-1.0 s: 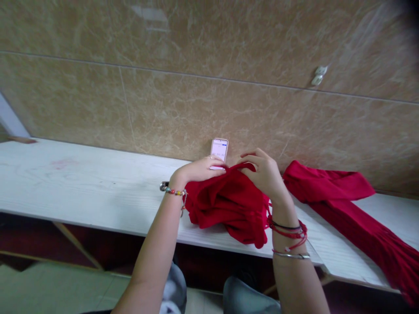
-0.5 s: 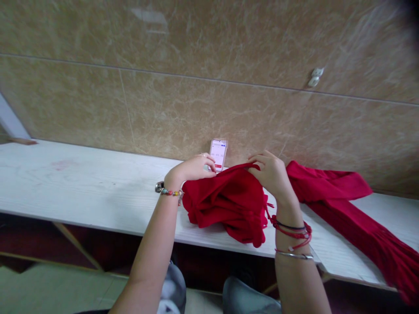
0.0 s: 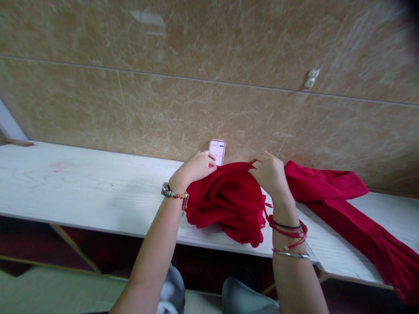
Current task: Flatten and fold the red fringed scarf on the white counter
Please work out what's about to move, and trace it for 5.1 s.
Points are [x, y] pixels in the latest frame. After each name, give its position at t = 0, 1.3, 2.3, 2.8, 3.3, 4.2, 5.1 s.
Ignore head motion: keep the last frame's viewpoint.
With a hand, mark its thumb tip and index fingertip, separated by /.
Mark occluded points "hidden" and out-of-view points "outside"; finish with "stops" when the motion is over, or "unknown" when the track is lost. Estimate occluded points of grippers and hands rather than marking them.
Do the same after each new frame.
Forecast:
red fringed scarf: [228, 201] [229, 200] [227, 198] [223, 201] [218, 197] [223, 194] [221, 194]
left hand: [214, 168]/[216, 173] [222, 170]/[222, 171] [203, 169]/[206, 170] [189, 168]/[191, 171] unknown
right hand: [252, 169]/[245, 167] [242, 158]/[240, 162] [251, 155]/[248, 159] [250, 166]/[249, 169] [222, 172]/[218, 173] [240, 166]/[238, 164] [238, 166]/[237, 168]

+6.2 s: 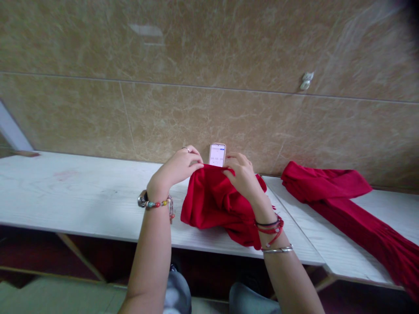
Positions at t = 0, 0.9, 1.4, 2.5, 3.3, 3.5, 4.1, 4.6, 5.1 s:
red fringed scarf: [223, 202] [222, 206] [224, 205] [230, 199] [232, 201] [232, 201] [224, 193] [223, 202] [221, 201]
left hand: [203, 165]/[203, 169] [207, 172]/[209, 174] [208, 170]/[211, 172] [206, 168]/[207, 170] [213, 174]/[213, 177] [216, 179]/[217, 178] [205, 165]/[201, 161] [206, 167]/[207, 169] [189, 165]/[192, 171]
right hand: [224, 170]/[219, 170] [218, 171]/[213, 172] [217, 173]/[214, 167] [239, 164]/[236, 159] [229, 156]/[227, 159] [228, 152]/[226, 156] [232, 145]/[232, 151] [214, 170]/[212, 162] [216, 165]/[215, 165]

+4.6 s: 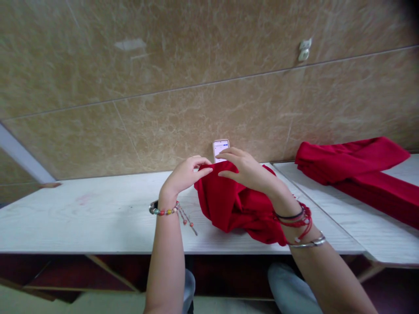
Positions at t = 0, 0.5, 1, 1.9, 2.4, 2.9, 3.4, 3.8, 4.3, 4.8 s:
red fringed scarf: [236, 202] [233, 201] [241, 204] [246, 199] [240, 204] [231, 198] [231, 201] [231, 187] [212, 192] [223, 189]
left hand: [211, 169]/[213, 170] [194, 169]/[198, 174] [206, 176]/[207, 180] [217, 169]/[219, 171] [220, 170]/[221, 173] [187, 154]/[192, 155] [201, 160]/[205, 161] [181, 163]/[184, 157] [183, 157]/[187, 160] [188, 174]/[188, 175]
right hand: [220, 170]/[217, 162] [221, 164]/[220, 164] [233, 164]/[230, 165] [238, 157]/[236, 160] [228, 168]/[225, 170] [223, 161]/[222, 155] [228, 155]/[225, 158] [264, 141]/[262, 141] [230, 181]/[226, 178] [270, 159]/[261, 159]

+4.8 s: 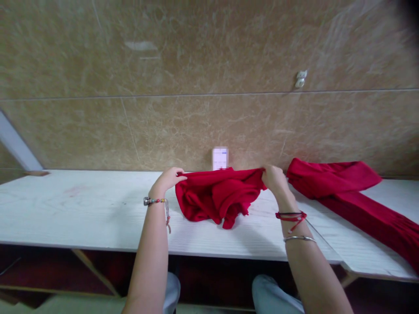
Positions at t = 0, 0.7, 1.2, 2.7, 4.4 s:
red fringed scarf: [219, 194] [237, 187] [228, 209] [248, 209] [204, 196]
left hand: [188, 176]/[188, 177] [180, 163]/[186, 159] [204, 164]/[207, 164] [228, 188]/[228, 173] [191, 200]/[198, 187]
right hand: [266, 171]/[257, 169] [271, 154]/[267, 149] [220, 176]/[218, 163] [282, 174]/[277, 164] unknown

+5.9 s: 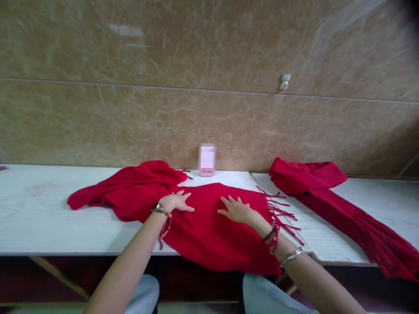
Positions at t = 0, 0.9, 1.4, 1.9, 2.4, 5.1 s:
red fringed scarf: [195, 216] [189, 210] [188, 207] [180, 205] [184, 208] [158, 208]
left hand: [194, 211]/[191, 195] [173, 193]/[176, 191] [161, 175]/[160, 168] [114, 173]/[108, 171] [112, 191]/[114, 184] [174, 186]/[168, 179]
right hand: [218, 208]/[221, 194] [228, 199]/[224, 190] unknown

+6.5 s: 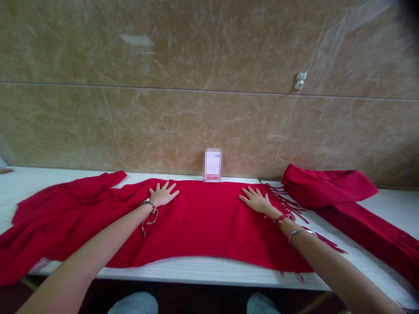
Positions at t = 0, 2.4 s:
left hand: [177, 193]/[173, 185] [181, 192]/[182, 184]

